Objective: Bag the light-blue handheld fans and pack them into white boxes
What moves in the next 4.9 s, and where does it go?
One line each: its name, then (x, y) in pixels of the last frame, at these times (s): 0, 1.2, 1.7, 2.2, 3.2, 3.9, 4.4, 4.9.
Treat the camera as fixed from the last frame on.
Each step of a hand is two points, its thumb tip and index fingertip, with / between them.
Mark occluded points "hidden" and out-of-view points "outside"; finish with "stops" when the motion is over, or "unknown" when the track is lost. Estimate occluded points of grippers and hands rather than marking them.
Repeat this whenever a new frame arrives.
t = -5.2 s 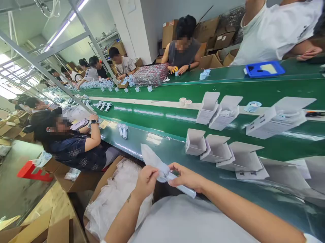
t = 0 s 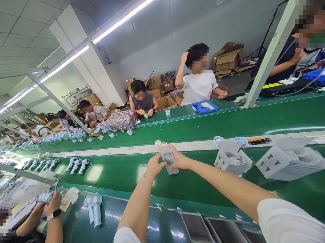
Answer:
small white box: (170, 162) (190, 156) stops
light-blue handheld fan: (97, 209) (97, 209) (97, 209) (97, 209) (97, 209) (134, 201) (136, 212) outside
left hand: (166, 163)/(164, 159) outside outside outside outside unknown

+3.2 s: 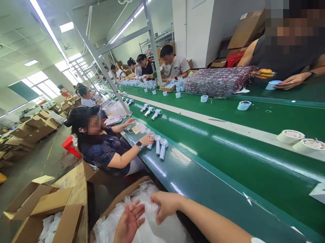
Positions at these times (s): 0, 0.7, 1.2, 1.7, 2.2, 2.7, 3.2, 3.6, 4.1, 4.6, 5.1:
light-blue handheld fan: (164, 148) (202, 167) (207, 178) outside outside outside outside outside outside outside hidden
translucent plastic bag: (145, 205) (151, 209) (155, 213) outside outside outside outside hidden hidden outside outside
small white box: outside outside outside outside outside outside outside outside outside outside (315, 239)
right hand: (160, 231)/(153, 211) (190, 166)/(197, 164) (205, 178)/(204, 176) outside outside outside unknown

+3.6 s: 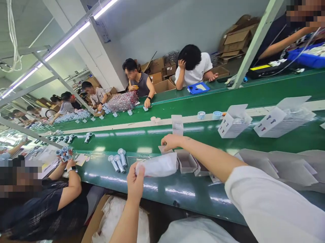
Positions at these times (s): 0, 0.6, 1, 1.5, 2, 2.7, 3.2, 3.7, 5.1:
light-blue handheld fan: (155, 167) (171, 156) (169, 153) hidden hidden (160, 133) hidden hidden hidden
translucent plastic bag: (157, 166) (170, 157) (168, 153) (169, 153) (165, 143) (160, 133) hidden hidden hidden
small white box: (167, 150) (170, 162) (168, 159) (167, 158) (169, 157) (162, 135) (171, 130) stops
translucent plastic bag: hidden hidden hidden hidden hidden hidden hidden outside (114, 222)
left hand: (142, 167)/(141, 164) (165, 157)/(170, 157) (164, 157)/(166, 152) (165, 156)/(168, 155) (168, 157)/(168, 152) (153, 188)/(155, 190) outside (118, 242)/outside (116, 218)/(118, 225)
right hand: (168, 150)/(164, 146) (163, 151)/(167, 151) (170, 149)/(169, 149) (167, 152)/(169, 154) (165, 151)/(166, 152) (159, 127)/(160, 128) unknown

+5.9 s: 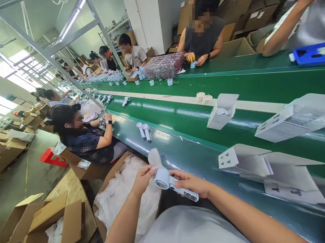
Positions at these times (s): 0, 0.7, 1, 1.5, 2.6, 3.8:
light-blue handheld fan: (174, 184) (184, 191) (192, 198) (211, 196) (268, 158) (262, 158)
translucent plastic bag: (154, 159) (157, 170) (179, 185) (214, 196) (274, 157) (265, 158)
left hand: (156, 169)/(157, 170) (178, 186)/(183, 186) (181, 182)/(175, 179) (219, 217)/(209, 178) (275, 154)/(277, 152) (246, 170)/(236, 159)
right hand: (174, 185)/(165, 176) (177, 181)/(181, 173) (187, 186)/(191, 190) (210, 183)/(210, 188) (260, 155)/(264, 154) (299, 164)/(297, 156)

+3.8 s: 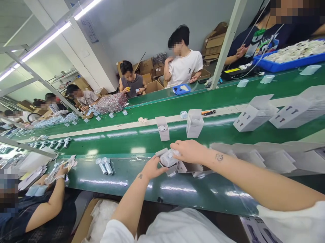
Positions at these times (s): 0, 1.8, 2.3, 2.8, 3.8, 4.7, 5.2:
small white box: (168, 163) hidden hidden hidden (152, 128) stops
light-blue handheld fan: (107, 165) (107, 165) hidden hidden (129, 224) (144, 211) (150, 206)
translucent plastic bag: hidden hidden hidden outside (114, 209) (123, 192) (134, 189)
left hand: (168, 170)/(163, 164) outside outside outside (120, 223)/(118, 218) (136, 215)/(141, 212) (142, 211)/(144, 210)

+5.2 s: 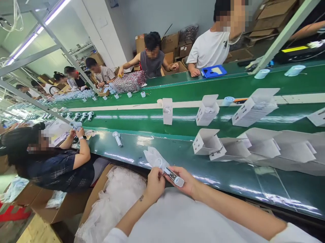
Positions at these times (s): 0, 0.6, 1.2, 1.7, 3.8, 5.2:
light-blue handheld fan: (170, 174) (172, 169) (173, 170) (175, 151) (178, 141) hidden
translucent plastic bag: (155, 159) (163, 156) (173, 168) (181, 152) (178, 140) hidden
small white box: (207, 142) (207, 142) (207, 142) (207, 142) (174, 142) hidden
left hand: (162, 176)/(163, 176) (167, 169)/(163, 172) (172, 164)/(167, 161) (173, 149)/(170, 149) (180, 150)/(181, 139) outside
right hand: (167, 169)/(166, 168) (170, 163)/(168, 164) (172, 165)/(176, 169) (214, 132)/(207, 122) unknown

